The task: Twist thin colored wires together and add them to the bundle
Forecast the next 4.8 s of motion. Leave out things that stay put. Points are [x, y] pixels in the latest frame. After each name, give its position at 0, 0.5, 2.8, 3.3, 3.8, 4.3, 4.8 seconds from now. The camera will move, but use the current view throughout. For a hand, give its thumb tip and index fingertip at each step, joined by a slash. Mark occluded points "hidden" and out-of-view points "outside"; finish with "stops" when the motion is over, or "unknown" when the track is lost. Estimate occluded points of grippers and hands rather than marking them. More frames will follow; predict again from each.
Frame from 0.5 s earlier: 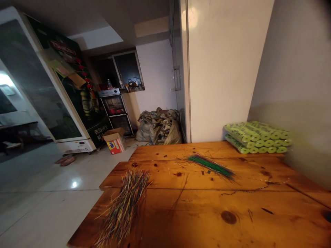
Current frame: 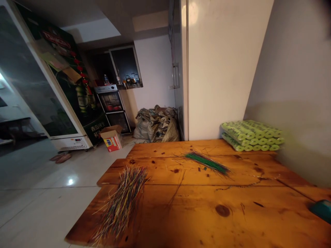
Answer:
thin reddish-brown wire strands: hidden [192, 209] hidden [195, 216] [192, 213] [197, 217] hidden

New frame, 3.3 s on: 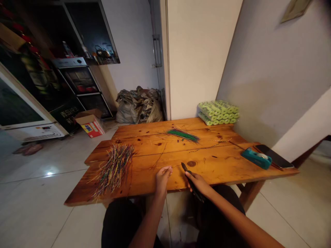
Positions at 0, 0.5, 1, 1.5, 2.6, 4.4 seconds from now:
black-handled pliers: [190, 180] [189, 183] [185, 184] [184, 181] [184, 182] [221, 168]
thin reddish-brown wire strands: [171, 167] [169, 166] [172, 167] hidden hidden [177, 186]
left hand: [172, 167]/[171, 167] [169, 165]/[168, 165] [174, 167]/[173, 167] [196, 201]/[184, 178] unknown
right hand: [186, 171]/[187, 181] [185, 175]/[185, 185] [180, 175]/[182, 185] [181, 173]/[183, 183] [181, 174]/[183, 184] [185, 186]/[180, 181]

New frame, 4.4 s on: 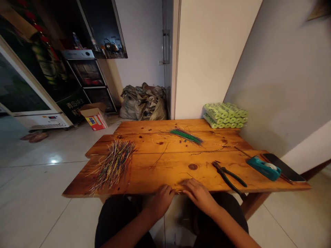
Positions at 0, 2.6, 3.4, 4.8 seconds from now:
thin reddish-brown wire strands: [177, 189] hidden [166, 186] [169, 190]
right hand: [185, 190]/[180, 185] [207, 205]/[206, 205] [171, 182]/[169, 183] [170, 183]/[170, 191]

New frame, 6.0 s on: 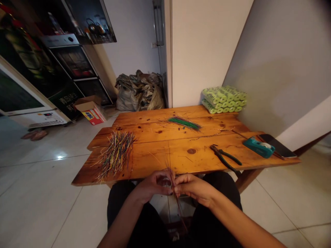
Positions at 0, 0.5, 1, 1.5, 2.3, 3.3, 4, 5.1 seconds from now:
thin reddish-brown wire strands: [174, 189] [177, 180] [177, 177] [177, 172] [175, 171] [173, 175] [170, 181] [172, 184]
left hand: [174, 192]/[174, 187] [178, 179]/[172, 181] [175, 179]/[180, 177] [175, 171]/[177, 177] [175, 170]/[171, 172] [173, 174]/[172, 175] [171, 182]/[172, 182] [172, 184]/[171, 185]
right hand: [174, 190]/[174, 191] [179, 182]/[176, 184] [177, 179]/[177, 181] [181, 173]/[177, 176] [179, 173]/[178, 175] [176, 176]/[175, 180] [173, 185]/[170, 183] [175, 186]/[176, 187]

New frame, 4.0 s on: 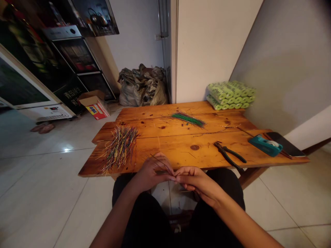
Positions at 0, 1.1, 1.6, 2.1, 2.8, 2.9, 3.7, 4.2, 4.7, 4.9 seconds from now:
thin reddish-brown wire strands: [174, 176] [176, 178] [175, 181] [176, 176] [178, 174] [178, 176] [179, 164] [161, 166] [114, 145] hidden
left hand: [176, 176]/[176, 177] [176, 178]/[175, 179] [175, 179]/[173, 182] [174, 176]/[172, 180] [175, 178]/[175, 179] [176, 178]/[176, 180] [174, 160]/[175, 159] [152, 157]/[156, 156] [116, 141]/[114, 144] [116, 144]/[116, 145]
right hand: [177, 179]/[174, 177] [179, 181]/[179, 181] [175, 188]/[180, 183] [179, 178]/[178, 179] [182, 174]/[184, 159] [182, 174]/[179, 177] [190, 175]/[183, 174] [176, 185]/[175, 192] [204, 181]/[201, 183] [214, 179]/[211, 179]

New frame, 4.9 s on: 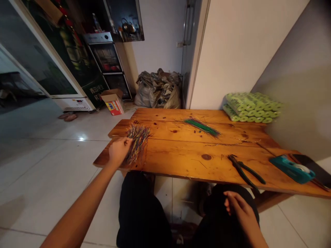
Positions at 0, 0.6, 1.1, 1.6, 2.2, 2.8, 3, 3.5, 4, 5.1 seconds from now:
thin green and orange wire strands: hidden hidden hidden hidden [233, 129] [199, 154] [197, 155] [200, 158] [200, 159] [196, 164]
left hand: [131, 140]/[130, 141] [161, 159]/[160, 152] [160, 161]/[160, 153] [160, 161]/[161, 153] [160, 161]/[161, 154] [186, 157]/[188, 151] [196, 155]/[197, 157] [197, 155]/[196, 156] [198, 157]/[197, 157] [197, 159]/[198, 154]
right hand: [227, 194]/[223, 194] [214, 138]/[211, 136] [207, 133]/[207, 133] [208, 131]/[211, 131] [239, 130]/[239, 133] [204, 159]/[202, 165] [203, 163]/[202, 171] [205, 163]/[204, 172] [203, 165]/[204, 172] [201, 168]/[201, 178]

